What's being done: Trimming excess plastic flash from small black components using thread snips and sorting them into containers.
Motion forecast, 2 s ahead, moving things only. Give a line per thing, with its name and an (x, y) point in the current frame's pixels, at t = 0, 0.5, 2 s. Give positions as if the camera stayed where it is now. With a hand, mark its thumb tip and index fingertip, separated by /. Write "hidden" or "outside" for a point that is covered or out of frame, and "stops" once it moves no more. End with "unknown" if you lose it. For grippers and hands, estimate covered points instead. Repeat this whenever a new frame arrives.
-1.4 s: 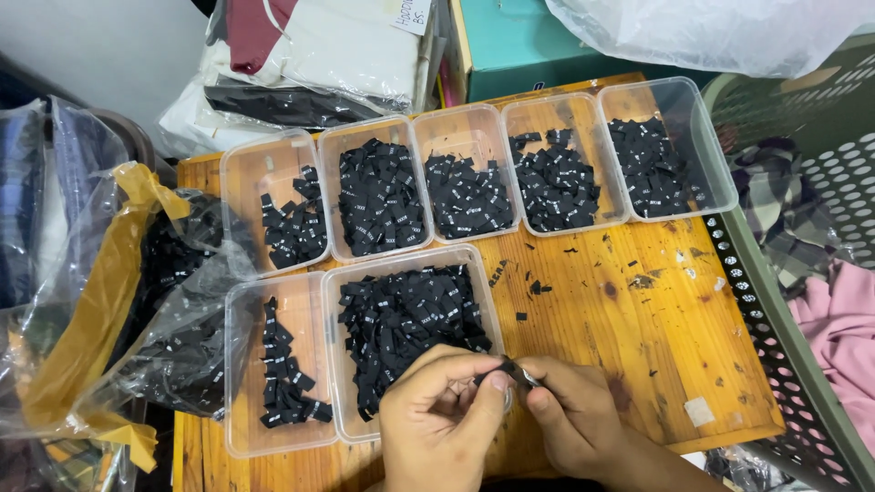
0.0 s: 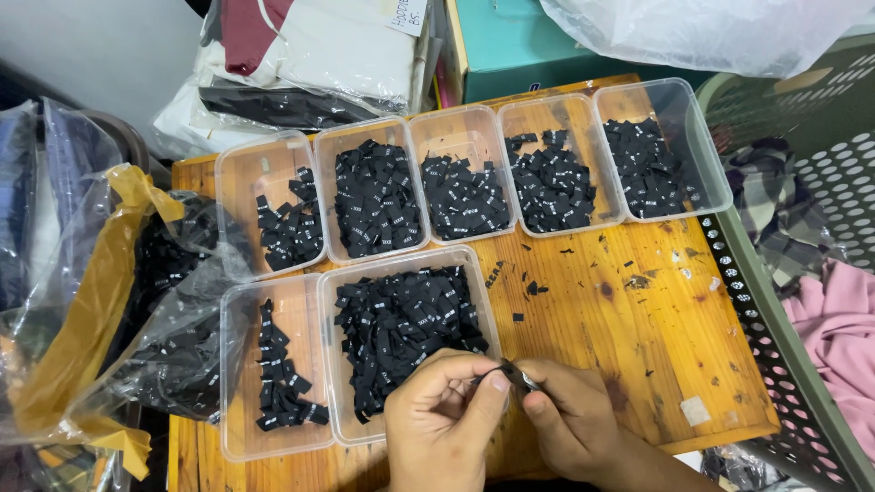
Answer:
metal thread snips: (522, 379) (519, 379) (545, 344)
left hand: (504, 373)/(502, 367) (501, 374)/(500, 371) (480, 370)/(501, 351)
right hand: (531, 401)/(505, 387) (526, 399)/(504, 385) (560, 360)/(521, 358)

